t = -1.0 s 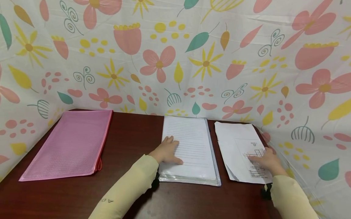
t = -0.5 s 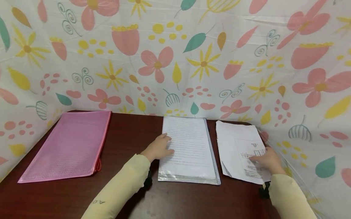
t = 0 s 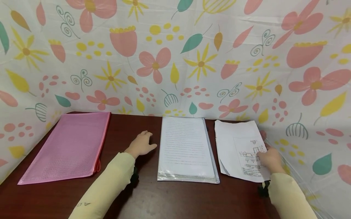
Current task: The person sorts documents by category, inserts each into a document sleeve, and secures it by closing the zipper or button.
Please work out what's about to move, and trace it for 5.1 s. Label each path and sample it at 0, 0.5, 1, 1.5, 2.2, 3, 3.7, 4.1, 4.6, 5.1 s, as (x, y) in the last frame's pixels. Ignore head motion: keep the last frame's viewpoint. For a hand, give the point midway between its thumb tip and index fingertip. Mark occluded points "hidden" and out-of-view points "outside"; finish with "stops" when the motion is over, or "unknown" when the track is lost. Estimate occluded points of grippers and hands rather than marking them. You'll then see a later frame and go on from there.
pink mesh zipper document sleeve: (72, 145) (72, 145) (71, 145) (72, 145) (78, 145) (86, 145) (95, 144) (105, 143) (114, 143) (121, 142)
white papers with technical drawing: (242, 150) (245, 147) (247, 146) (246, 145) (244, 145) (245, 144) (248, 142) (248, 139) (249, 137) (236, 141)
left hand: (159, 139) (137, 134) (111, 141) (107, 142) (110, 140) (116, 140) (123, 140) (130, 140) (140, 141) (146, 140)
right hand: (267, 153) (274, 149) (274, 150) (272, 147) (270, 146) (270, 145) (273, 143) (274, 142) (274, 139) (261, 142)

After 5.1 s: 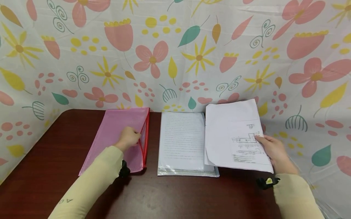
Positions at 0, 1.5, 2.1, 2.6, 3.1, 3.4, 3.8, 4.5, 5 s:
pink mesh zipper document sleeve: (120, 139) (133, 139) stops
white papers with technical drawing: (235, 135) (197, 143) (192, 144) (192, 144) (186, 140) (184, 136) (182, 136) stops
left hand: (145, 136) (156, 139) (161, 139) (160, 137) (162, 138) (161, 138) (161, 138) (164, 150) (163, 158)
right hand: (260, 136) (221, 137) (215, 137) (214, 136) (207, 131) (207, 129) (204, 128) (202, 129) (201, 129)

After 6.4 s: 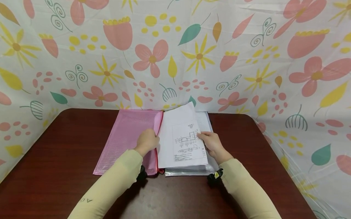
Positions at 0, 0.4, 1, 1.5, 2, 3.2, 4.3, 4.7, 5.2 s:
pink mesh zipper document sleeve: (133, 140) (135, 140) (136, 140) (137, 140) (138, 140) (141, 139) (143, 138) stops
white papers with technical drawing: (178, 137) (173, 137) (169, 136) (167, 136) (167, 136) (157, 134) (151, 134) (148, 134) (146, 135)
left hand: (160, 140) (162, 139) (164, 139) (164, 138) (166, 138) (167, 134) (167, 133) stops
right hand: (204, 133) (199, 134) (193, 133) (190, 134) (192, 136) (183, 135) (178, 135) (176, 135) (171, 137)

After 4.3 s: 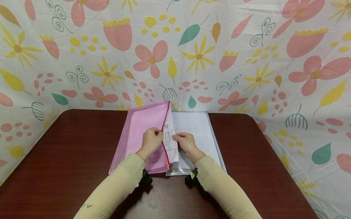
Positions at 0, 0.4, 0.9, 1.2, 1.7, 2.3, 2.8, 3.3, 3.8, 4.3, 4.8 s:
white papers with technical drawing: (151, 134) (149, 134) (146, 135) (145, 136) (144, 136) (141, 140) stops
left hand: (167, 133) (167, 132) (167, 132) (167, 131) (167, 131) (170, 146) (172, 155) stops
right hand: (178, 135) (176, 135) (172, 137) (173, 135) (173, 145) (174, 169) (178, 170) (178, 169) (178, 170) (176, 169) (175, 166)

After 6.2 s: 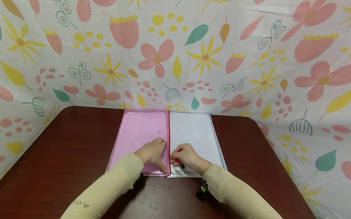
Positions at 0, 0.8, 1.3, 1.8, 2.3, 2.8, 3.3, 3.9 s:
right hand: (177, 156) (177, 150) (176, 145) (177, 142) (176, 139) (176, 136) (176, 133) (176, 129)

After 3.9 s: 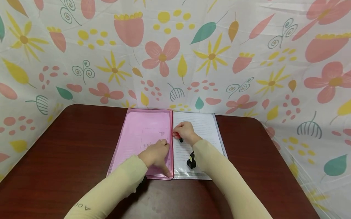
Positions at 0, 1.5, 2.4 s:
right hand: (179, 130) (179, 118) (179, 111)

